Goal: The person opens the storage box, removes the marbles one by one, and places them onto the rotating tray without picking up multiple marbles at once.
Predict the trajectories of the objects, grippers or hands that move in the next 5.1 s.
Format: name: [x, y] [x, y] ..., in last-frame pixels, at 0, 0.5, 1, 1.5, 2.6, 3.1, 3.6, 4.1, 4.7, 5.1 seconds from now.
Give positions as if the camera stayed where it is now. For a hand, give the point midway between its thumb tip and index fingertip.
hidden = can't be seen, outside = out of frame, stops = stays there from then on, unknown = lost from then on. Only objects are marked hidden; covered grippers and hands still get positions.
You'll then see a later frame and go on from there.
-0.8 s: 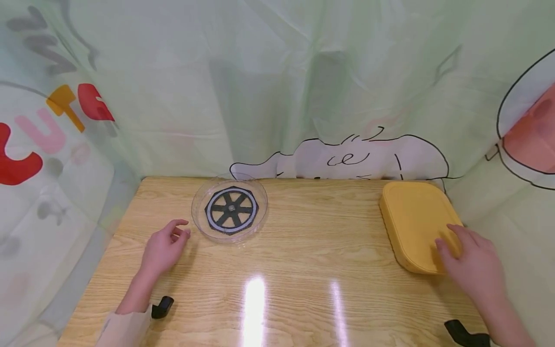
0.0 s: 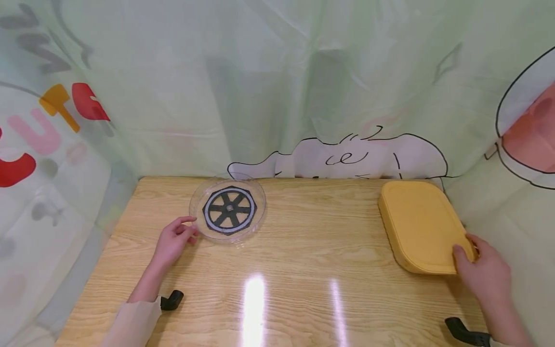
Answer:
yellow storage box: [415, 231] [418, 231] [416, 232] [409, 231] [363, 225] [347, 224] stops
yellow box lid: [423, 226] [426, 226] [423, 227] [412, 226] [365, 220] [349, 220] stops
left hand: [209, 223] [214, 221] [217, 221] [216, 222] [216, 222] [217, 221] [217, 221] [218, 222] stops
right hand: [476, 239] [480, 237] [477, 241] [463, 238] [415, 231] [395, 229] [392, 229] [397, 227] [367, 237] [353, 245]

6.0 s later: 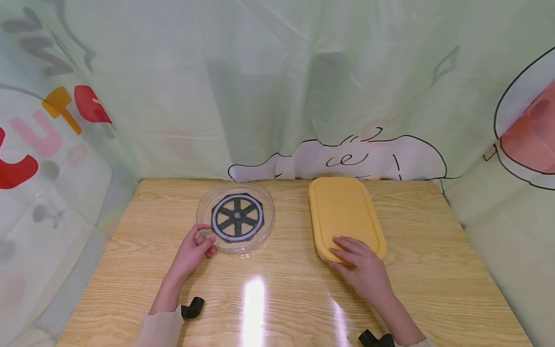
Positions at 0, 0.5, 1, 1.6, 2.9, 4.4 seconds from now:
yellow box lid: [346, 219] [346, 219] [347, 219] [349, 215] [402, 208] [415, 229]
right hand: [344, 257] [343, 257] [346, 256] [351, 251] [452, 218] [475, 250]

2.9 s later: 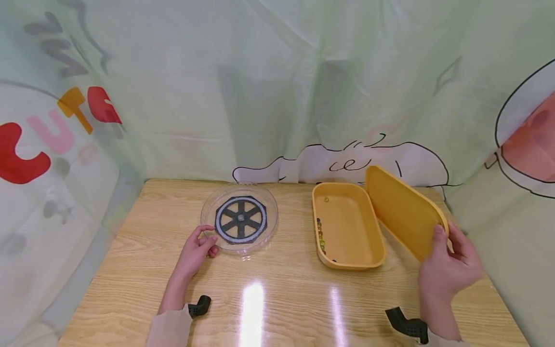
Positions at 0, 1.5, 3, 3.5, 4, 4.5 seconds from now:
yellow box lid: [405, 212] [417, 234] [409, 237] stops
right hand: [454, 223] [476, 256] [438, 245] [405, 228] [371, 210] [351, 195]

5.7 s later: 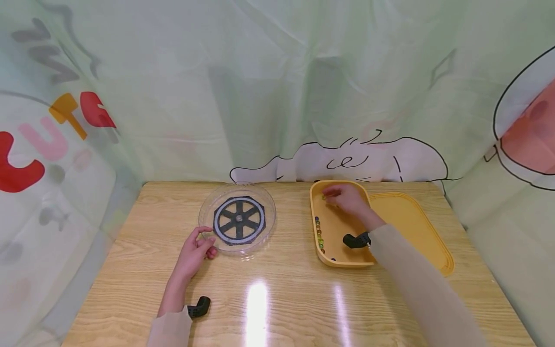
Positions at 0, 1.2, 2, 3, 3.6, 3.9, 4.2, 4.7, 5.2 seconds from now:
yellow-green glass marble: [324, 198] hidden [320, 198] [309, 192] [277, 199] [270, 204] [262, 208] [256, 208] [211, 238]
right hand: [337, 197] [327, 202] [331, 195] [320, 192] [290, 198] [281, 205] [273, 208] [269, 210] [280, 205]

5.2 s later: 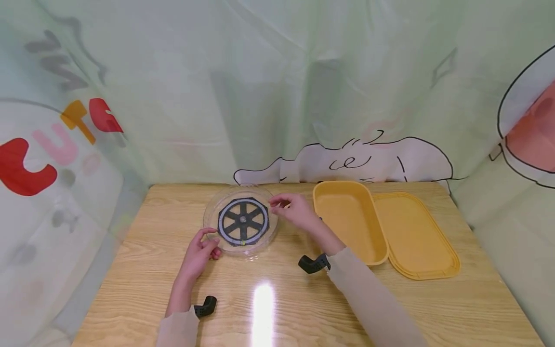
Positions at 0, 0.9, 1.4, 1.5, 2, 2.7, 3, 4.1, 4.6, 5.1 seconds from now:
blue glass marble: [320, 219] [320, 219] [320, 219] [320, 219] [320, 219] [319, 218] [320, 218] [319, 215] [323, 204] [311, 204]
right hand: [283, 206] [325, 199] [332, 210] [332, 211] [333, 216] [332, 218] [332, 218] [332, 215] [336, 206] [325, 206]

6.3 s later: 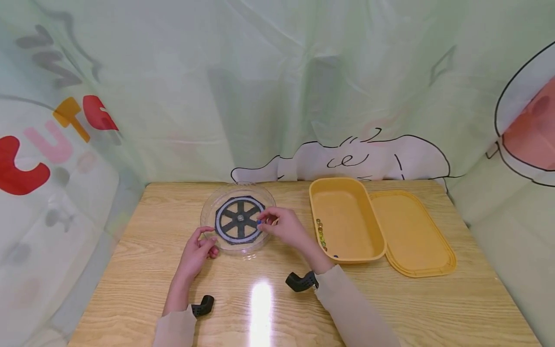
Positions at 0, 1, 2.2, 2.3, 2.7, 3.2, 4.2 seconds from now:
blue glass marble: [258, 223] [225, 243] stops
right hand: [271, 223] [268, 226] [314, 202] [321, 200] [330, 204] [330, 216] [329, 221]

